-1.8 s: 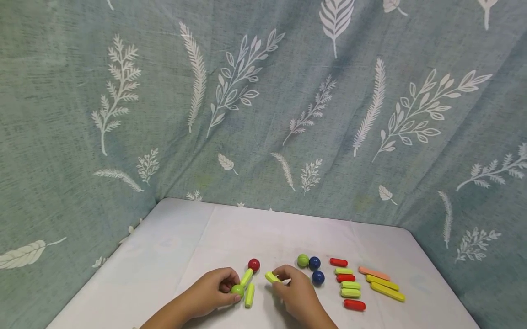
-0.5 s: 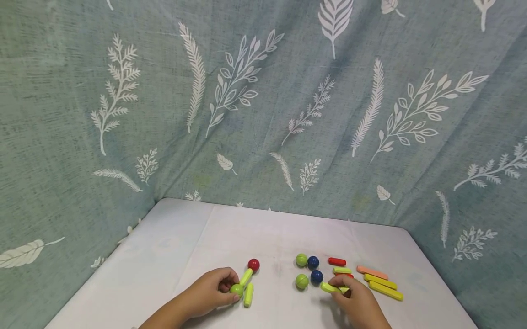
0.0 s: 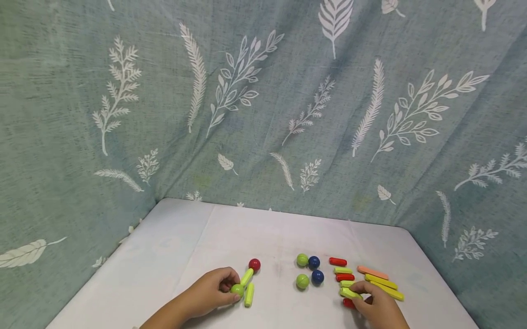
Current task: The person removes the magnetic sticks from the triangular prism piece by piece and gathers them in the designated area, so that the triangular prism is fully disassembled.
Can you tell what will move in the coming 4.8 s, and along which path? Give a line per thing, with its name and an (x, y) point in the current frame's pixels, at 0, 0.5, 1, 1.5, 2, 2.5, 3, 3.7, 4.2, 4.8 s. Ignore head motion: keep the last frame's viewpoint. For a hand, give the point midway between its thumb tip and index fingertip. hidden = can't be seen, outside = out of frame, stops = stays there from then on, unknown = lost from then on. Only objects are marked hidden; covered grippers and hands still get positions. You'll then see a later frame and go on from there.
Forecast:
short lime magnetic stick: (351, 294) (359, 304) (356, 310) stops
right hand: (338, 295) (345, 304) (345, 310) (333, 294) (291, 305) (260, 305) (244, 291) (238, 295) stops

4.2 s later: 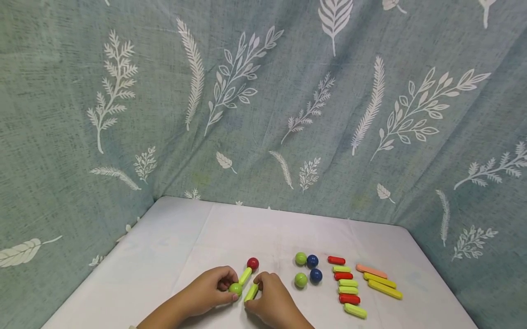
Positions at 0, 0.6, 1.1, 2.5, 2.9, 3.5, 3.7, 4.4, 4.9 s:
short lime magnetic stick: (251, 292) (251, 293) (271, 289) (362, 315) (362, 316) stops
red magnetic ball: (253, 263) (253, 263) (251, 264) (248, 264) (248, 264) (257, 269) (263, 277) (266, 289) (267, 295)
short lime magnetic stick: (245, 276) (245, 276) (245, 277) (242, 277) (243, 277) (247, 280) (249, 284) (250, 290) (250, 295)
right hand: (239, 294) (239, 294) (258, 288) (345, 315) unknown

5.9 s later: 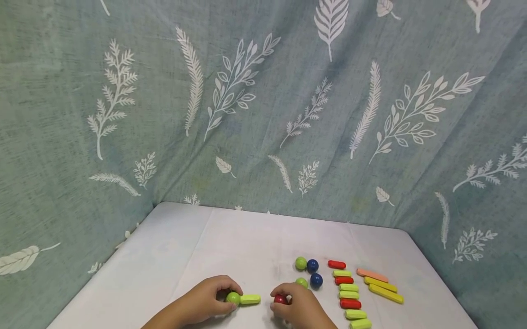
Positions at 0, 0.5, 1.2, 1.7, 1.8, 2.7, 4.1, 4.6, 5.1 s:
red magnetic ball: (280, 300) (301, 288) (320, 285) (317, 290) stops
right hand: (260, 302) (282, 287) (306, 286) (304, 292) (303, 291) (290, 282) (240, 298) (240, 303) (248, 303)

